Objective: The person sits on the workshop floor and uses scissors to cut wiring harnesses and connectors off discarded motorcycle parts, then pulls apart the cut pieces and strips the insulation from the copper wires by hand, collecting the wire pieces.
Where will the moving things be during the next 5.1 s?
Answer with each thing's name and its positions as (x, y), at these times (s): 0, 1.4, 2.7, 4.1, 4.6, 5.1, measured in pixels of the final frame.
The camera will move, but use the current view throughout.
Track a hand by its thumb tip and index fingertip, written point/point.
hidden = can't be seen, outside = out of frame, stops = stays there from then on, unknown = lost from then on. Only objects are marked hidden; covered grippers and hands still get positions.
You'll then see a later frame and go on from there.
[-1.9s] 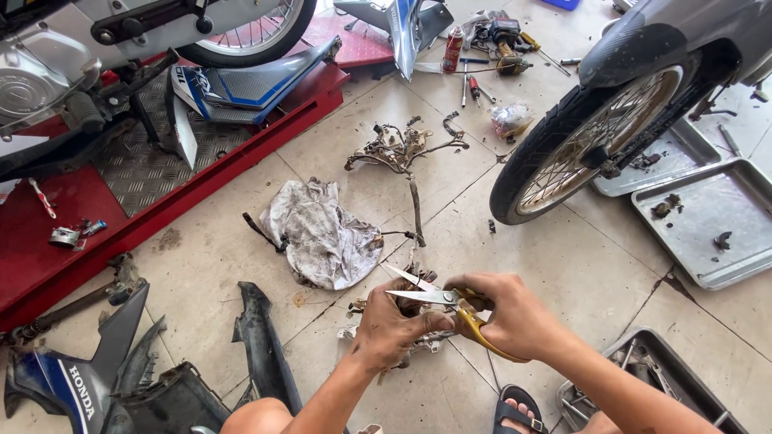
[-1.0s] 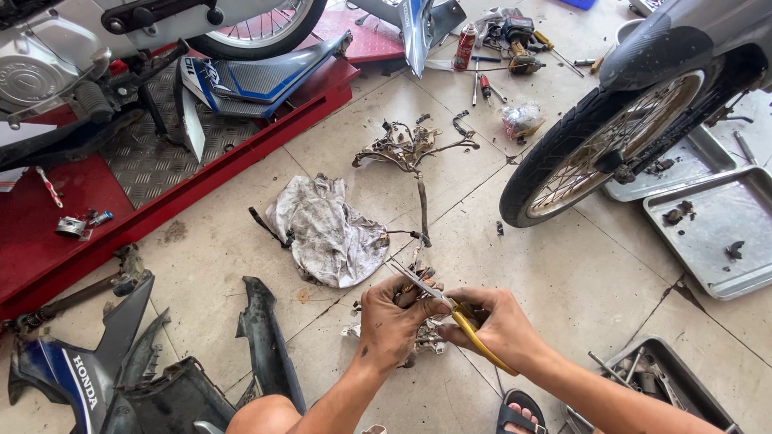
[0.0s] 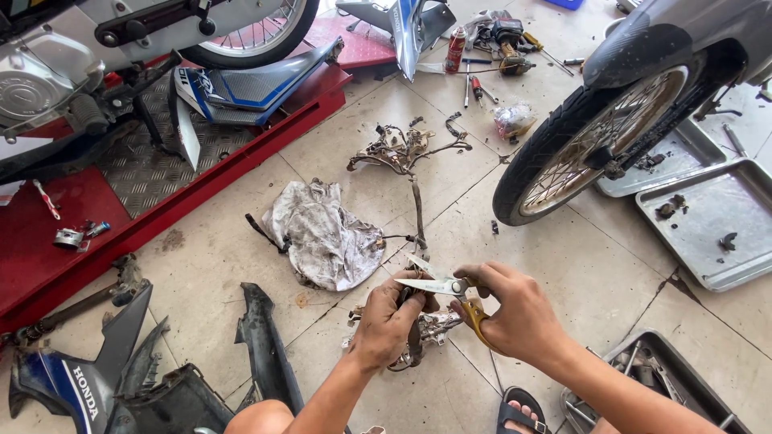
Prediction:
wiring harness with frayed copper ends: (416, 316) (418, 319) (415, 295) (415, 300) (415, 305) (417, 308)
left hand: (423, 296)/(435, 281) (424, 285)/(423, 272) (431, 273)/(431, 275) (431, 279)/(426, 275) stops
right hand: (454, 304)/(456, 275) (482, 306)/(464, 280) (453, 291)/(457, 272) (457, 296)/(460, 274) (465, 293)/(463, 274) (464, 300)/(462, 274)

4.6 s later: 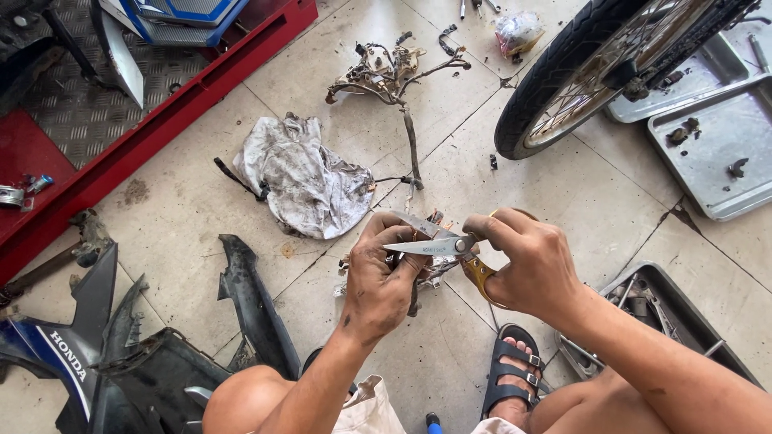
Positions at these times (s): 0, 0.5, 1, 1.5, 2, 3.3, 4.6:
yellow-handled scissors: (462, 248) (463, 252) (466, 254) (469, 260) (496, 229) (448, 266) (483, 240)
left hand: (427, 240)/(429, 244) (428, 240)/(429, 250) (432, 242)/(435, 247) (462, 269)/(440, 264) (436, 227)/(397, 255) (444, 266)/(426, 261) (400, 229)/(410, 223)
right hand: (467, 249)/(467, 228) (466, 255)/(466, 228) (456, 277)/(454, 251) (451, 286)/(449, 256) (459, 251)/(468, 230) (432, 299)/(427, 269) (458, 258)/(471, 224)

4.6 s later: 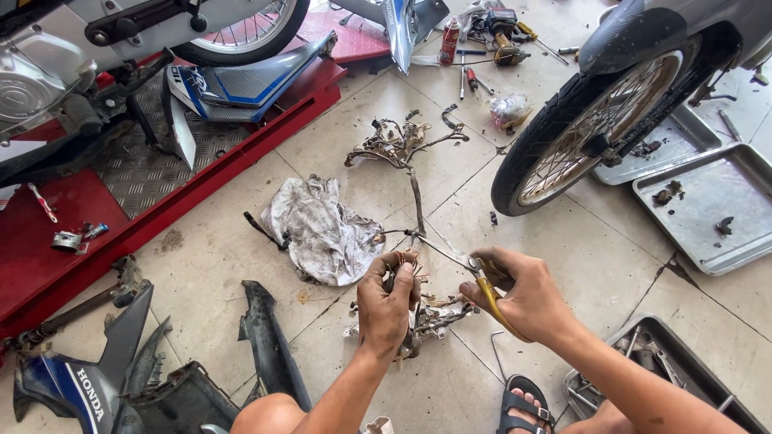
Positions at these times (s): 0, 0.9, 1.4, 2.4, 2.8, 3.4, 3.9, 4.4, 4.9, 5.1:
yellow-handled scissors: (478, 275) (460, 263) (466, 256) (473, 257) (466, 277) (455, 280) (451, 288) (456, 293) (447, 294) (448, 294)
left hand: (407, 265)/(415, 260) (441, 297)/(437, 282) (427, 278)/(430, 275) (438, 289)/(437, 273) (424, 279)/(427, 268) (430, 274)/(430, 274) (426, 281)/(421, 273) (435, 286)/(431, 285) (441, 289)/(431, 277) (441, 288)/(430, 283)
right hand: (457, 290)/(468, 262) (440, 289)/(445, 258) (440, 277)/(448, 259) (445, 273)/(454, 255) (444, 303)/(454, 254) (442, 297)/(448, 247) (433, 321)/(443, 267) (441, 325)/(443, 284) (433, 325)/(431, 289) (432, 324)/(430, 290)

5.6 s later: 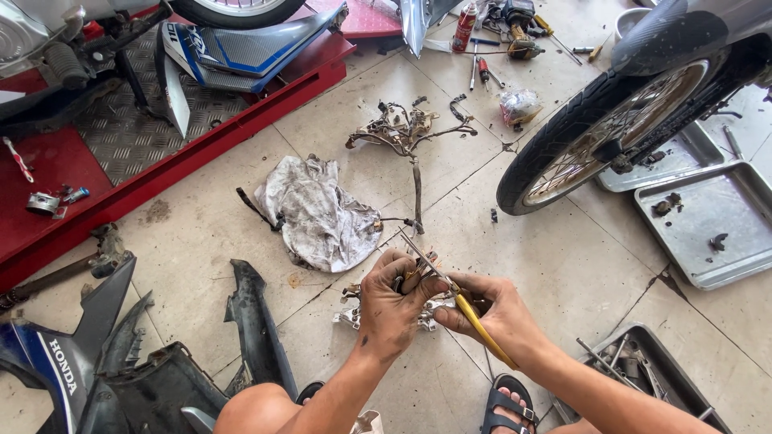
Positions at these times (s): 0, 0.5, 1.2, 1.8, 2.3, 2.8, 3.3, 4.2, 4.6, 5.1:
yellow-handled scissors: (457, 294) (481, 264) (513, 300) (490, 327) (486, 328) (481, 336) stops
wiring harness with frayed copper ends: (415, 289) (415, 294) (413, 315) (416, 301) (419, 299) (433, 305) (427, 292) (424, 296) (421, 298) (418, 298)
left hand: (446, 282)/(436, 279) (443, 275)/(408, 294) (406, 271)/(412, 266) (409, 267)/(409, 256) (414, 270)/(414, 261) (432, 274)/(424, 255) (437, 259)/(435, 238) (456, 283)/(444, 269) (442, 271)/(446, 259) (439, 269)/(442, 264)
right hand: (436, 321)/(432, 286) (455, 286)/(465, 255) (497, 300)/(523, 306) (466, 325)/(500, 315) (460, 322)/(484, 330) (505, 253)/(512, 245) (490, 284)/(472, 210) (460, 271)/(464, 256) stops

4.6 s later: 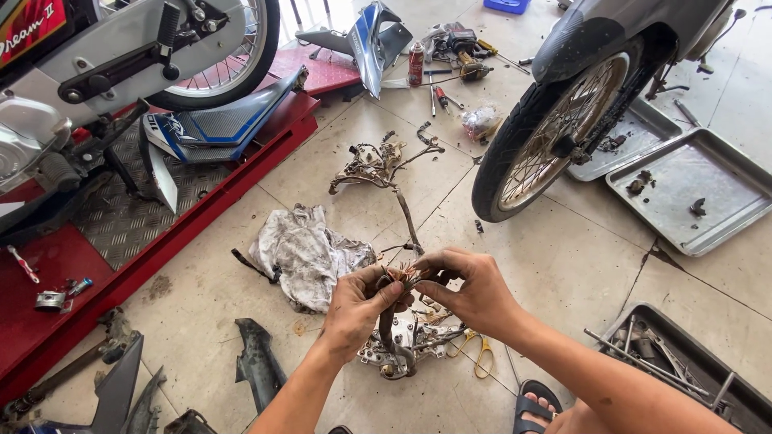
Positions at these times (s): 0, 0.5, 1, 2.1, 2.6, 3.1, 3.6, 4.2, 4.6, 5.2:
left hand: (403, 289)/(407, 278) (402, 288)/(405, 283) (381, 267)/(383, 265) (403, 288)/(401, 289) (403, 296)/(399, 287) (405, 295)/(405, 293) (417, 301)/(406, 298) (419, 303)/(414, 301) (417, 298)/(415, 304) (418, 301)/(413, 308)
right hand: (418, 292)/(413, 273) (415, 289)/(416, 276) (411, 286)/(414, 281) (409, 285)/(414, 264) (414, 292)/(419, 266) (414, 287)/(412, 267) (419, 291)/(413, 294) (422, 304)/(420, 299) (423, 293)/(424, 286) (415, 306)/(422, 295)

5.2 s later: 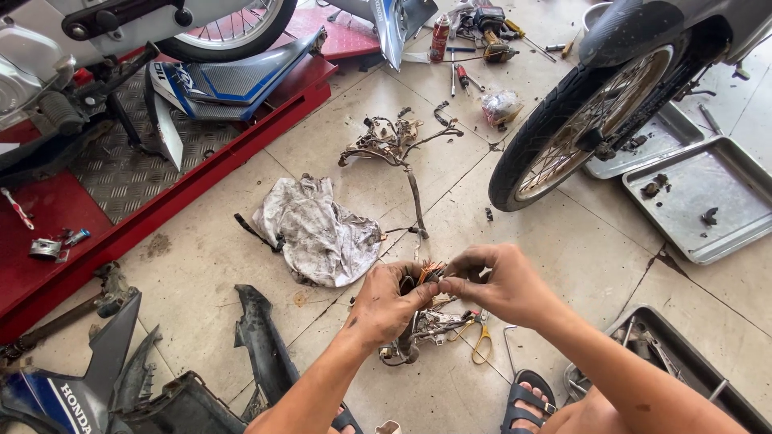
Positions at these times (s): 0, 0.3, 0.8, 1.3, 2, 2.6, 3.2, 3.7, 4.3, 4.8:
left hand: (443, 285)/(436, 291) (443, 282)/(438, 286) (434, 283)/(427, 293) (436, 287)/(430, 295) (436, 283)/(433, 288) (427, 278)/(427, 283) (432, 281)/(432, 287) (436, 287)/(439, 299) (433, 280)/(429, 286) (438, 278)/(439, 287)
right hand: (439, 289)/(446, 279) (446, 282)/(451, 281) (460, 277)/(450, 272) (450, 280)/(451, 279) (446, 282)/(446, 247) (467, 252)/(462, 227) (453, 266)/(450, 264) (442, 284)/(440, 251) (451, 284)/(439, 262) (458, 274)/(452, 244)

